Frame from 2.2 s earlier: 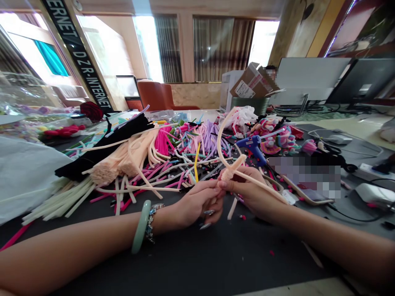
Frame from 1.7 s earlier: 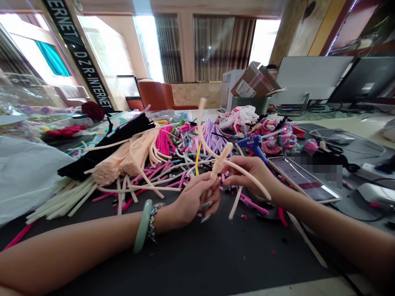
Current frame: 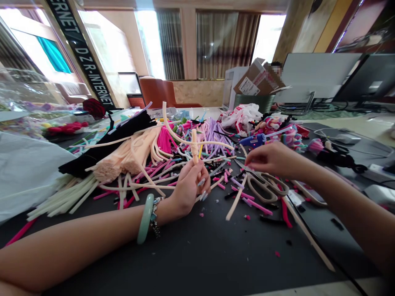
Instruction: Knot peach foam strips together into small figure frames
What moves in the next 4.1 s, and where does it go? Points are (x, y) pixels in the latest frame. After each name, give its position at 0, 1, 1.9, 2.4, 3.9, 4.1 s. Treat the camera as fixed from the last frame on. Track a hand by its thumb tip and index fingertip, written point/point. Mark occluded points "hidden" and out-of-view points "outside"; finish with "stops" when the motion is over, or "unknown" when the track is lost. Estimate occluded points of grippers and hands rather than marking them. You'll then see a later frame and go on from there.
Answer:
knotted peach pipe-cleaner figure frame: (195, 150) (225, 168) (203, 132) (172, 98) (70, 55) (69, 56)
long peach pipe-cleaner strip: hidden hidden (214, 175) (171, 165) (161, 126) (163, 126)
left hand: (205, 160)/(202, 175) (246, 224)/(223, 196) (217, 173)/(205, 158) (200, 145)/(184, 128) (114, 86)/(86, 72) unknown
right hand: (248, 171)/(247, 174) (254, 172)/(260, 175) (238, 172)/(239, 169) (197, 156)/(196, 161) (202, 165)/(201, 168) (204, 164)/(202, 166)

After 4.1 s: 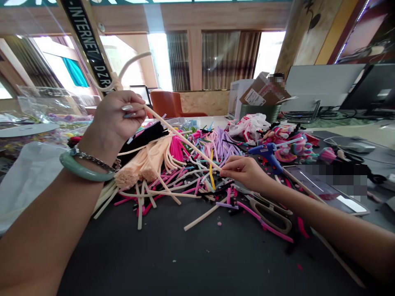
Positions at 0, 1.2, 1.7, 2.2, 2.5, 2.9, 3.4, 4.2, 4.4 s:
knotted peach pipe-cleaner figure frame: (118, 84) (108, 85) (133, 69) (127, 63) (159, 76) (139, 104) (129, 112) (179, 136) (192, 138)
long peach pipe-cleaner strip: (182, 137) (172, 116) (180, 110) (222, 119) (254, 144) (207, 154) (191, 141) (228, 179) (232, 178)
right hand: (220, 173)/(218, 174) (230, 168)/(241, 170) (182, 112)/(185, 113) (273, 137)/(278, 149) (331, 168)/(335, 184) (333, 211)/(344, 231) (334, 225)/(316, 224) (257, 189)/(243, 188) (257, 187)/(245, 186)

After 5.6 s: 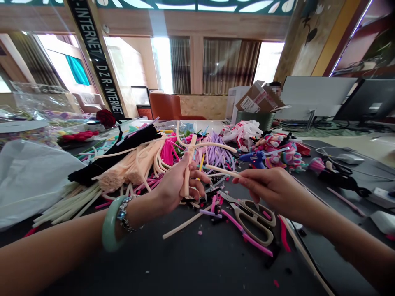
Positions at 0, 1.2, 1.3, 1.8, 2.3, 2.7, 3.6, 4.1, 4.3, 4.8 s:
knotted peach pipe-cleaner figure frame: (189, 154) (210, 155) (209, 154) (205, 156) (214, 162) (211, 162) (231, 183) (240, 233) (247, 245) (255, 253)
long peach pipe-cleaner strip: (233, 174) (219, 168) (218, 168) (218, 172) (217, 172) (217, 173) (226, 192) (233, 206) (237, 213) (236, 213)
left hand: (194, 158)/(195, 172) (212, 161)/(215, 171) (211, 162)/(214, 171) (206, 163)/(207, 167) (212, 171)/(214, 174) (208, 164)/(214, 173) (223, 185)/(226, 198) (229, 228)/(227, 244) (236, 240)/(228, 256) (245, 247)/(236, 257)
right hand: (239, 180)/(243, 195) (245, 188)/(224, 171) (243, 189)/(222, 173) (236, 186)/(221, 170) (235, 191)/(216, 173) (235, 193)/(219, 176) (248, 188)/(241, 191) (244, 197)/(234, 195) (249, 204)/(238, 202) (244, 203)/(234, 201)

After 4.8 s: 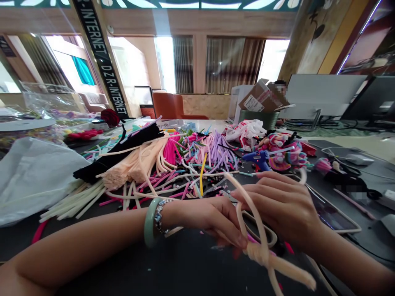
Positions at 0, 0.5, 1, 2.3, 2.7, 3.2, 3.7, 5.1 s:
knotted peach pipe-cleaner figure frame: (260, 255) (265, 239) (236, 173) (235, 181) (234, 174) (232, 168) (255, 203) (218, 162)
long peach pipe-cleaner strip: (240, 214) (247, 189) (199, 147) (306, 202) (272, 247) (285, 242) (306, 261) (225, 168)
left hand: (250, 248)/(240, 259) (249, 233)/(246, 250) (234, 178)/(241, 185) (233, 184)/(229, 198) (231, 178)/(229, 191) (228, 172)/(229, 183) (240, 201)/(235, 222) (216, 164)/(209, 175)
right hand: (248, 203)/(238, 201) (257, 187)/(254, 168) (249, 188)/(240, 180) (247, 191)/(243, 200) (239, 197)/(235, 189) (241, 192)/(236, 190) (250, 202)/(253, 206) (247, 171)/(245, 183)

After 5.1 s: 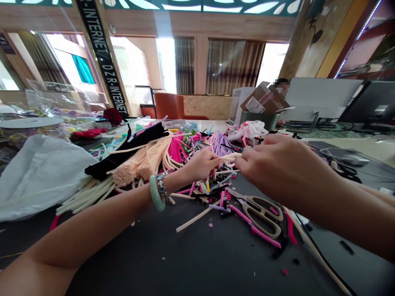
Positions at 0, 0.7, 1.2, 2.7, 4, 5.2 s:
knotted peach pipe-cleaner figure frame: (226, 159) (221, 150) (224, 148) (232, 144) (249, 170) (248, 167)
long peach pipe-cleaner strip: (233, 164) (229, 165) (229, 167) (216, 160) (261, 96) (212, 115)
left hand: (224, 160)/(217, 171) (218, 153)/(215, 158) (220, 150)/(212, 159) (231, 148)/(228, 161) (240, 175)/(241, 176) (247, 175)/(243, 187)
right hand: (256, 165)/(254, 177) (241, 179)/(234, 178) (241, 174)/(237, 173) (247, 156)/(243, 154) (242, 172)/(239, 169) (244, 173)/(242, 174)

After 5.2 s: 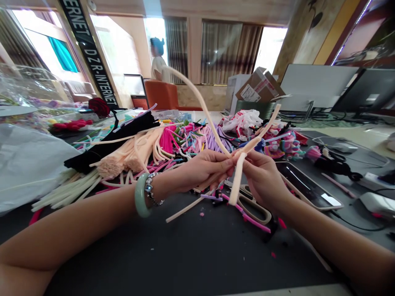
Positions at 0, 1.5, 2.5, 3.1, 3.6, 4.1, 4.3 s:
knotted peach pipe-cleaner figure frame: (238, 154) (235, 157) (234, 159) (234, 156) (224, 151) (220, 149) (219, 150)
long peach pipe-cleaner strip: (199, 96) (139, 126) (149, 194) (147, 176) (144, 170) (144, 153) (138, 156)
left hand: (238, 162)/(233, 175) (235, 166)/(229, 161) (240, 176)/(232, 168) (234, 164)/(228, 166) (223, 159)/(219, 162) (221, 158)/(212, 160) (221, 160)/(214, 161)
right hand: (234, 159)/(233, 161) (232, 157)/(228, 160) (230, 159)/(236, 169) (228, 159)/(228, 164) (223, 167)/(230, 168) (272, 190)/(291, 192) (289, 178)/(314, 181)

